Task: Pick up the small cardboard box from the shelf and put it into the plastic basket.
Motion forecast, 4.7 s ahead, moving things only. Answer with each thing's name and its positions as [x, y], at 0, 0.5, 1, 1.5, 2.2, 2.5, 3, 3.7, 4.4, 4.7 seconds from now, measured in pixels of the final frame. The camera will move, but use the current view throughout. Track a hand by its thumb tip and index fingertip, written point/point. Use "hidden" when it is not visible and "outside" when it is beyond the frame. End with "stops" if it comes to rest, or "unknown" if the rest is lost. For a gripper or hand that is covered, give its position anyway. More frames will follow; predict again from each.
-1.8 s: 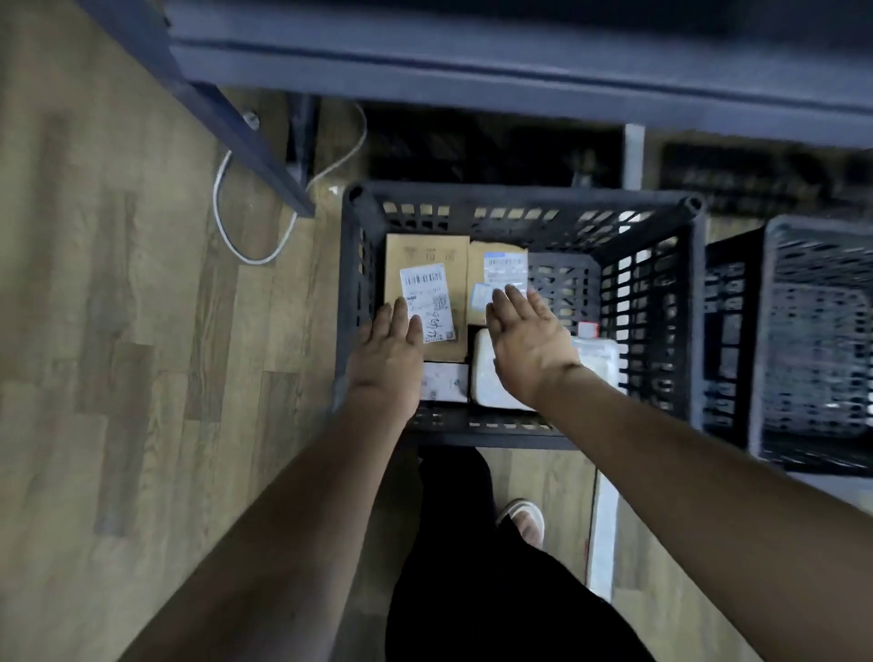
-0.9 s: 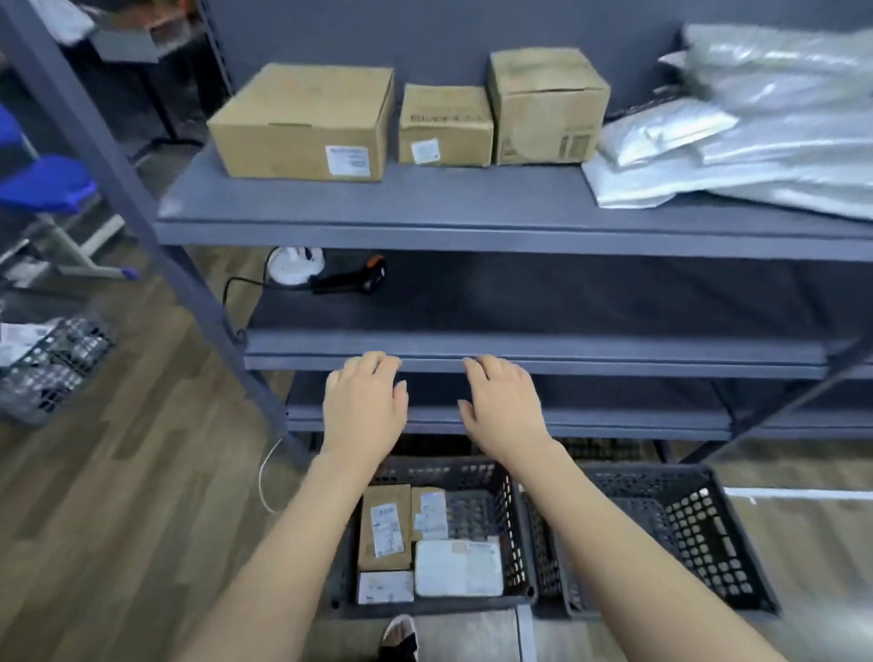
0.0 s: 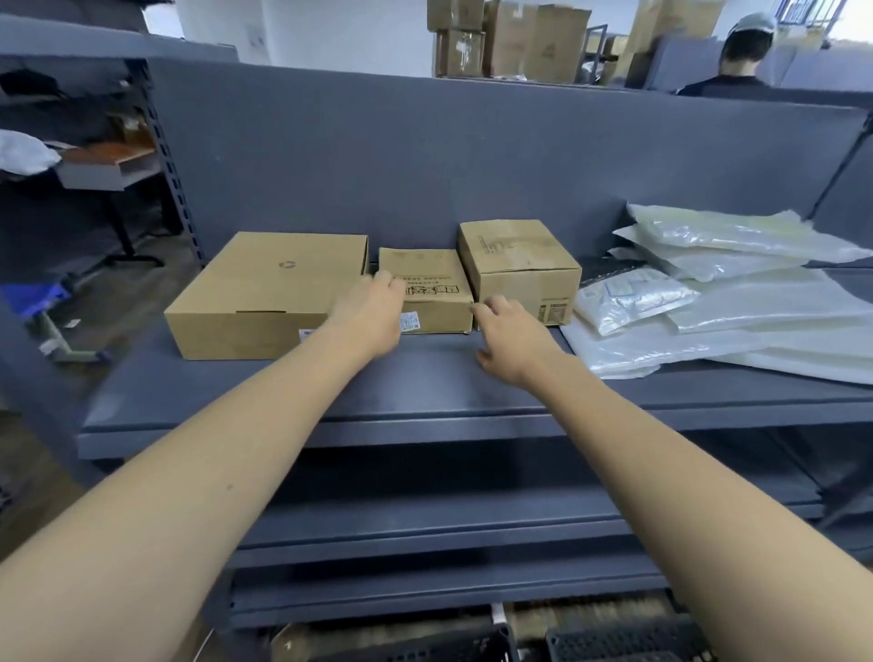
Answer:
flat cardboard box with Chinese lettering: [426, 288] [423, 286] [434, 317] [459, 387] [494, 396] [485, 424] [485, 436] [497, 518] [515, 502] [506, 503]
left hand: [391, 314]/[390, 292] [387, 333]/[387, 292] [405, 366]/[403, 330] [447, 469]/[408, 421] [488, 507]/[397, 430] [484, 551]/[418, 456] [473, 548]/[446, 489] [402, 557]/[426, 485] [462, 604]/[434, 472] [442, 567]/[448, 468]
right hand: [479, 347]/[478, 311] [459, 324]/[451, 286] [469, 353]/[459, 320] [494, 469]/[517, 388] [549, 522]/[584, 428] [540, 555]/[596, 429] [570, 554]/[575, 459] [572, 545]/[564, 467] [580, 543]/[563, 454] [565, 550]/[539, 443]

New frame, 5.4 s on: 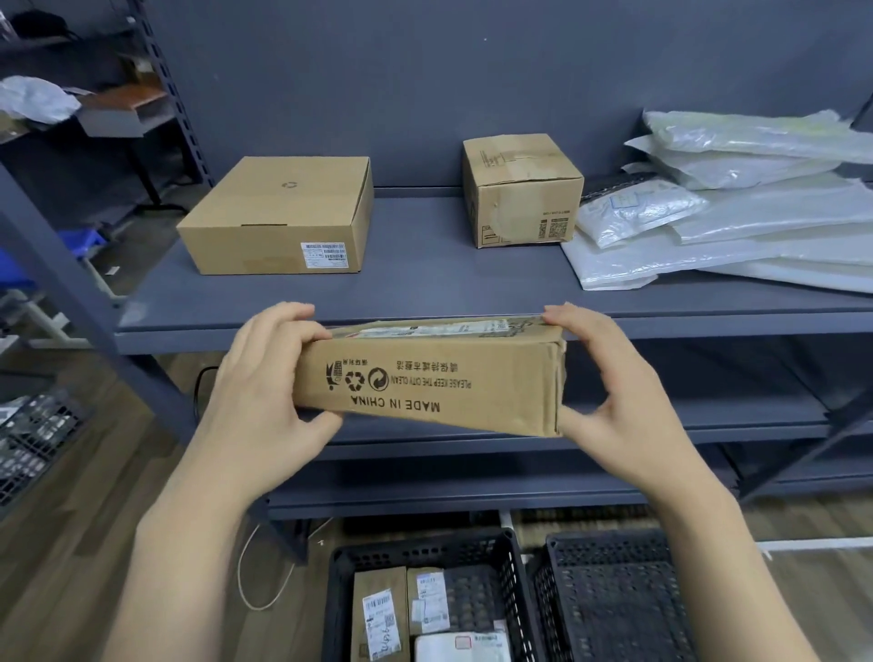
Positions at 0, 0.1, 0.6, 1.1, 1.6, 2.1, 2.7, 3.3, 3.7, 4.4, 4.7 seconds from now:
flat cardboard box with Chinese lettering: [434, 374] [442, 368] [471, 323] [447, 325] [446, 252] [435, 247] [432, 338] [411, 560] [407, 632] [387, 607] [378, 610]
left hand: [339, 409]/[335, 339] [361, 402]/[347, 314] [422, 396]/[425, 308] [374, 401]/[374, 310] [389, 390]/[355, 304] [355, 407]/[349, 310] [355, 464]/[377, 383] outside/[375, 590] outside/[379, 652] [359, 661]/[365, 617] outside/[363, 625]
right hand: [533, 396]/[538, 312] [529, 396]/[531, 313] [506, 389]/[500, 301] [520, 372]/[546, 297] [490, 396]/[522, 309] [499, 407]/[530, 301] [482, 469]/[502, 381] [442, 643]/[453, 575] outside/[436, 634] [402, 657]/[410, 619] outside/[403, 629]

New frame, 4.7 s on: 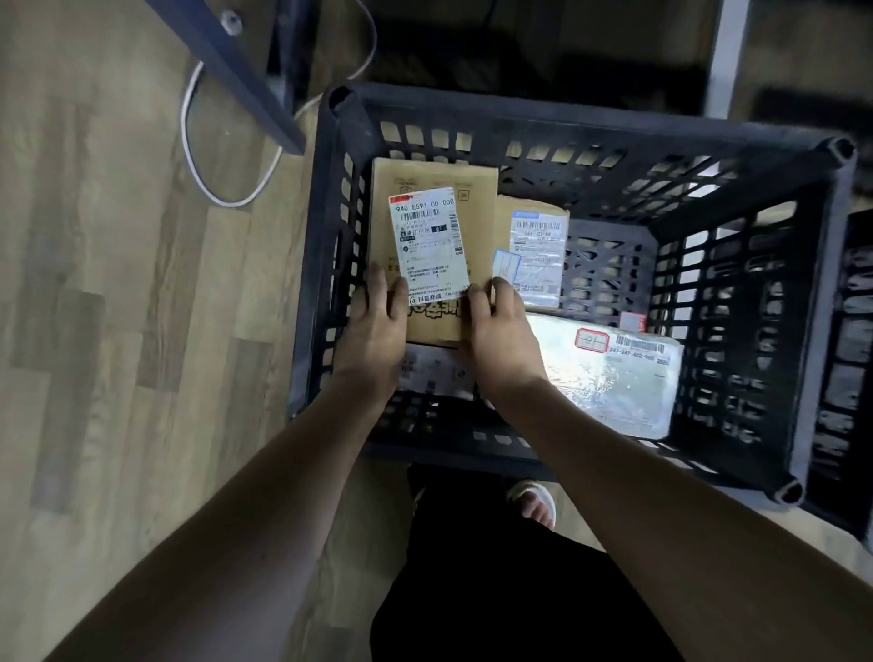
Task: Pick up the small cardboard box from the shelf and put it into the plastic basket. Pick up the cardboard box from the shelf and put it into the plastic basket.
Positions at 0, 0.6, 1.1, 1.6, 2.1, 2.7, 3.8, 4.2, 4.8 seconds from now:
flat cardboard box with Chinese lettering: [432, 250] [432, 246] [431, 248] [434, 248] [433, 248] [455, 195] stops
left hand: [385, 350]/[397, 268] [391, 318]/[411, 256] [394, 355]/[411, 297] [391, 341]/[417, 297] [388, 322]/[399, 241] unknown
right hand: [472, 345]/[477, 293] [453, 347]/[462, 268] [453, 341]/[465, 275] [458, 346]/[452, 305] [452, 319]/[457, 233] unknown

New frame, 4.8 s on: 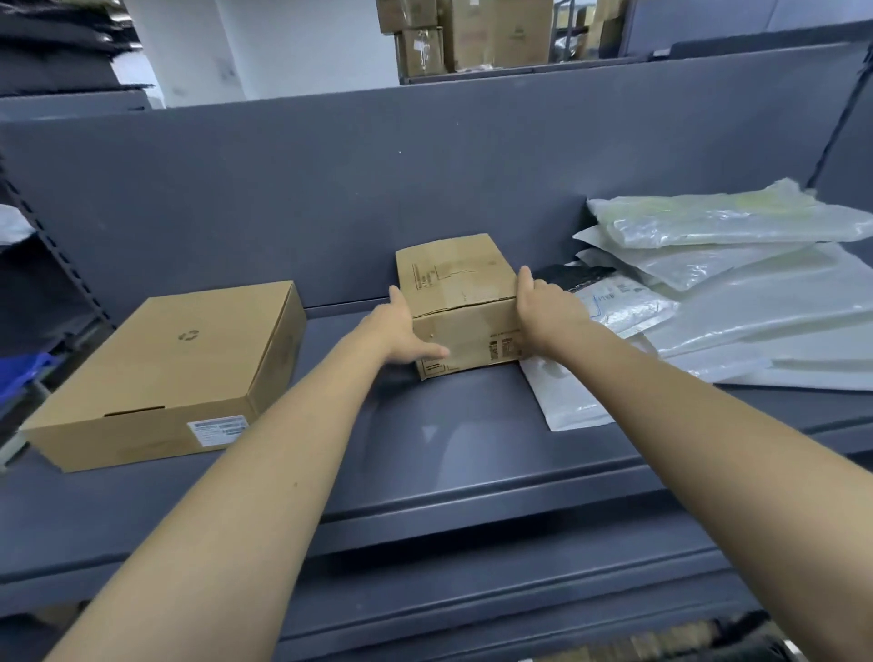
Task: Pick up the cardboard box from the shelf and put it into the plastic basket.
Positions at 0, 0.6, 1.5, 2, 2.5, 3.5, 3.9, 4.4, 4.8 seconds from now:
small taped cardboard box with QR codes: [461, 304] [439, 337] [378, 651] outside outside [265, 615] outside [306, 592] [248, 603]
left hand: [449, 350]/[396, 291] [417, 405]/[350, 369] outside outside outside outside outside outside outside/[32, 651]
right hand: [528, 320]/[531, 268] [499, 437]/[528, 336] outside outside outside outside outside/[617, 534] outside/[614, 623] outside/[597, 627]

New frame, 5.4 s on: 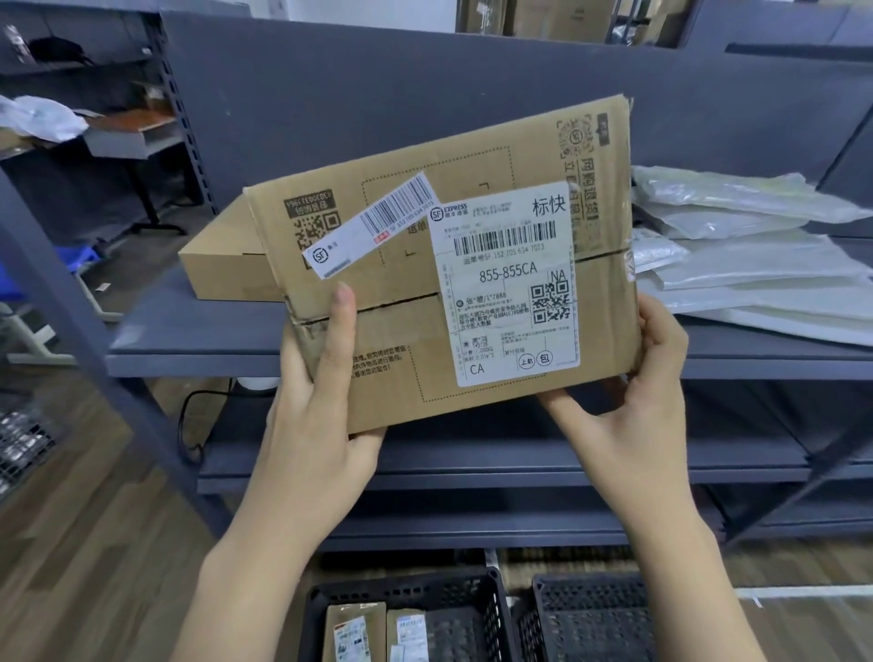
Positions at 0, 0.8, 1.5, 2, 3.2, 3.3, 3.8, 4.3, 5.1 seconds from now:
small taped cardboard box with QR codes: [447, 263] [413, 415] [447, 641] outside [453, 636] stops
left hand: [387, 406]/[355, 280] [366, 502]/[350, 390] outside/[405, 632] outside outside/[423, 617] outside/[424, 619] outside/[427, 629] outside/[429, 609] outside/[428, 625]
right hand: [530, 384]/[618, 293] [485, 497]/[552, 402] outside outside outside/[496, 632] outside/[496, 632] outside/[480, 635] [457, 652]/[465, 615] outside/[471, 627]

